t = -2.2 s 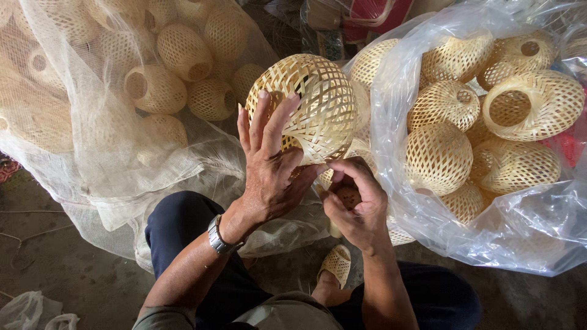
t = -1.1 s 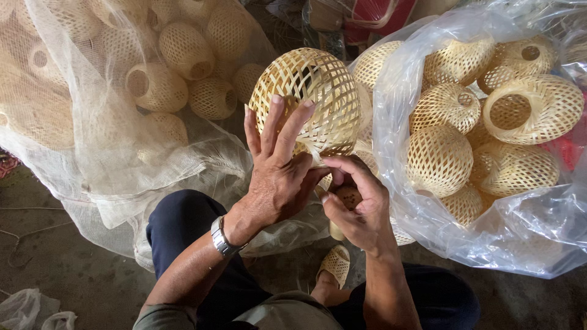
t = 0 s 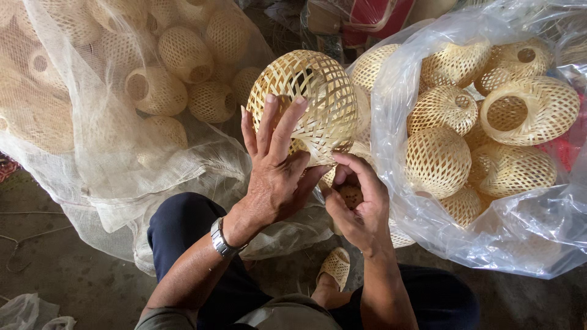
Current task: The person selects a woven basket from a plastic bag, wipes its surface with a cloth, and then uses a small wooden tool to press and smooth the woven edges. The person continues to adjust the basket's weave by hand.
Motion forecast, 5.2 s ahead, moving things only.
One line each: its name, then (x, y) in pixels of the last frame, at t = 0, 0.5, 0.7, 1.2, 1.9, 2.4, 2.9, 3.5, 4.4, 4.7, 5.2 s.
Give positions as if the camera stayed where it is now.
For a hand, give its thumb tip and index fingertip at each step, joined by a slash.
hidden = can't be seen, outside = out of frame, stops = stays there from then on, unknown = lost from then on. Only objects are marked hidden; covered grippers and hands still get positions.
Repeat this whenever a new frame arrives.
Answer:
round woven bamboo basket: (302, 106) (303, 107) (301, 105) (302, 108) (305, 111) (332, 113) (326, 108) (332, 126) (322, 116) (319, 112) (312, 111)
small wooden-handled tool: (331, 210) (334, 214) (335, 210) (335, 212) (341, 207) (370, 210) (343, 210) (352, 217) (345, 218) (342, 217) (340, 216)
left hand: (328, 174)/(305, 167) (331, 169)/(308, 159) (331, 172)/(301, 172) (329, 171)/(307, 167) (329, 177)/(305, 170) (332, 189)/(320, 174) (349, 168)/(328, 166) (349, 183)/(328, 163) (340, 181)/(318, 169) (340, 181)/(317, 170) (334, 176)/(307, 175)
right hand: (331, 192)/(336, 156) (330, 191)/(329, 157) (336, 192)/(335, 153) (334, 191)/(334, 157) (336, 185)/(338, 150) (378, 172)/(414, 135) (338, 182)/(359, 143) (352, 199)/(361, 160) (346, 201)/(348, 166) (346, 202)/(347, 162) (340, 200)/(340, 165)

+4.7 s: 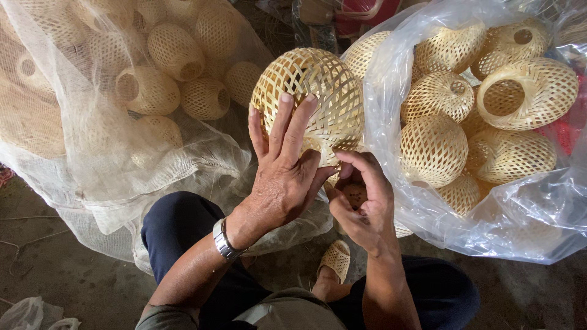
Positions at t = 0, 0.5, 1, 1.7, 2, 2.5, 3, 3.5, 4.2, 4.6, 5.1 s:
round woven bamboo basket: (307, 106) (300, 105) (303, 106) (306, 104) (303, 101) (297, 101) (295, 105) (297, 104) (301, 107) (297, 105) (317, 102)
small wooden-handled tool: (336, 212) (334, 212) (337, 206) (331, 212) (331, 212) (333, 209) (331, 210) (345, 205) (335, 202) (335, 207) (362, 199)
left hand: (332, 176)/(308, 165) (325, 171)/(298, 171) (319, 171)/(306, 165) (322, 174)/(304, 163) (322, 173)/(301, 163) (318, 167)/(300, 163) (320, 170)/(298, 164) (319, 164)/(305, 153) (320, 168)/(305, 161) (323, 172)/(305, 163) (323, 182)/(311, 168)
right hand: (339, 197)/(338, 156) (333, 195)/(331, 159) (331, 187)/(342, 153) (323, 189)/(334, 155) (329, 190)/(332, 156) (329, 188)/(332, 156) (328, 189)/(327, 154) (338, 177)/(343, 150) (337, 185)/(332, 146) (333, 187)/(330, 153) (362, 159)/(401, 121)

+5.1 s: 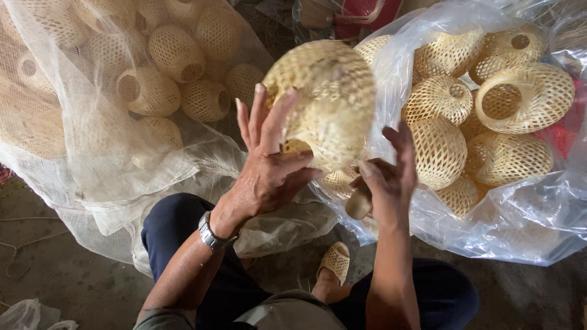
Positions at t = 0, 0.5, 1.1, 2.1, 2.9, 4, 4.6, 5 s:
round woven bamboo basket: (318, 104) (304, 104) (302, 105) (298, 104) (300, 106) (302, 110) (341, 130) (332, 120)
small wooden-handled tool: (361, 199) (331, 201) (330, 207) (323, 206) (330, 208) (333, 209) (366, 205) (348, 197)
left hand: (323, 182)/(312, 168) (324, 168)/(313, 161) (317, 168)/(302, 160) (314, 167)/(302, 158) (318, 166)/(304, 154) (315, 175)/(301, 163) (323, 191)/(317, 187) (322, 180)/(322, 167)
right hand: (362, 160)/(401, 123) (327, 175)/(349, 130) (327, 188)/(330, 150) (318, 194)/(321, 157) (325, 185)/(324, 149) (326, 184)/(327, 147) (390, 176)/(385, 129) (369, 164)/(364, 132)

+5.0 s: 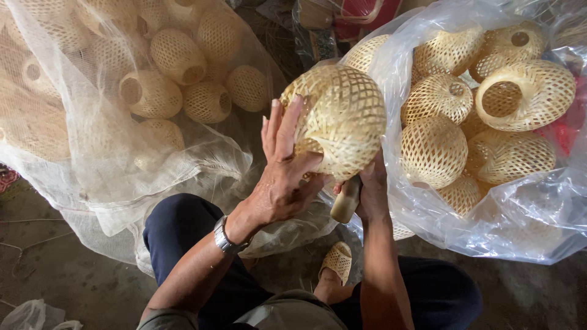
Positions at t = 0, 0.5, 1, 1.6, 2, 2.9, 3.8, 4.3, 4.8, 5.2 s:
round woven bamboo basket: (332, 121) (322, 115) (319, 111) (315, 110) (310, 106) (341, 121) (311, 108) stops
small wooden-handled tool: (348, 198) (335, 207) (332, 208) (332, 205) (331, 203) (357, 203) (329, 210) stops
left hand: (322, 181)/(322, 168) (321, 175)/(313, 163) (320, 176)/(310, 163) (316, 176)/(311, 165) (312, 171)/(307, 168) (323, 187)/(325, 172) (320, 165)/(313, 153) (319, 166)/(310, 154) (318, 167)/(311, 154) (319, 171)/(311, 155)
right hand: (369, 165)/(364, 133) (331, 185)/(348, 157) (331, 192)/(340, 162) (327, 184)/(341, 154) (322, 183)/(337, 152) (370, 176)/(384, 122) (328, 192)/(335, 156) (324, 196)/(332, 155) (325, 188)/(331, 155) (328, 191)/(334, 152)

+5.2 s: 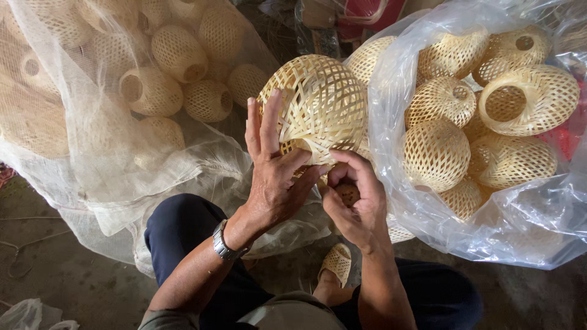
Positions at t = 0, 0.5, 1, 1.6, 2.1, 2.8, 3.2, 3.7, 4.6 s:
round woven bamboo basket: (311, 109) (311, 113) (309, 109) (309, 109) (306, 111) (308, 112) (310, 114) (332, 129) (317, 116)
small wooden-handled tool: (330, 207) (327, 209) (332, 211) (331, 207) (331, 213) (333, 208) (332, 209) (360, 203) (337, 210)
left hand: (320, 171)/(313, 155) (321, 172)/(307, 164) (317, 169)/(308, 155) (320, 174)/(305, 163) (317, 171)/(304, 163) (317, 176)/(302, 169) (313, 176)/(297, 173) (325, 191)/(311, 179) (323, 165)/(311, 160)
right hand: (330, 191)/(336, 152) (324, 198)/(329, 157) (331, 189)/(338, 151) (328, 188)/(334, 151) (328, 194)/(331, 153) (331, 188)/(336, 151) (329, 190)/(334, 155) (359, 174)/(382, 116) (336, 192)/(343, 165)

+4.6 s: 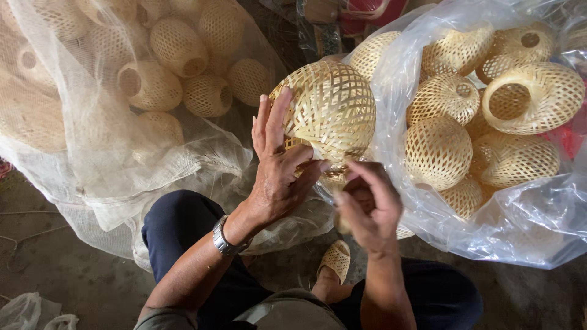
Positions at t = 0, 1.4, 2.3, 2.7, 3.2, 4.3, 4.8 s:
round woven bamboo basket: (322, 115) (318, 114) (308, 109) (308, 113) (324, 121) (317, 127) (318, 116)
small wooden-handled tool: (339, 210) (333, 214) (328, 207) (331, 211) (354, 211) (331, 209) (343, 205)
left hand: (327, 164)/(315, 159) (323, 167)/(312, 163) (324, 170)/(306, 166) (321, 166)/(308, 156) (319, 153)/(307, 156) (310, 150)/(302, 151) (328, 168)/(315, 155)
right hand: (339, 192)/(347, 165) (332, 193)/(334, 159) (325, 194)/(332, 158) (329, 190)/(335, 155) (340, 176)/(376, 134) (324, 192)/(335, 165) (342, 189)/(347, 158)

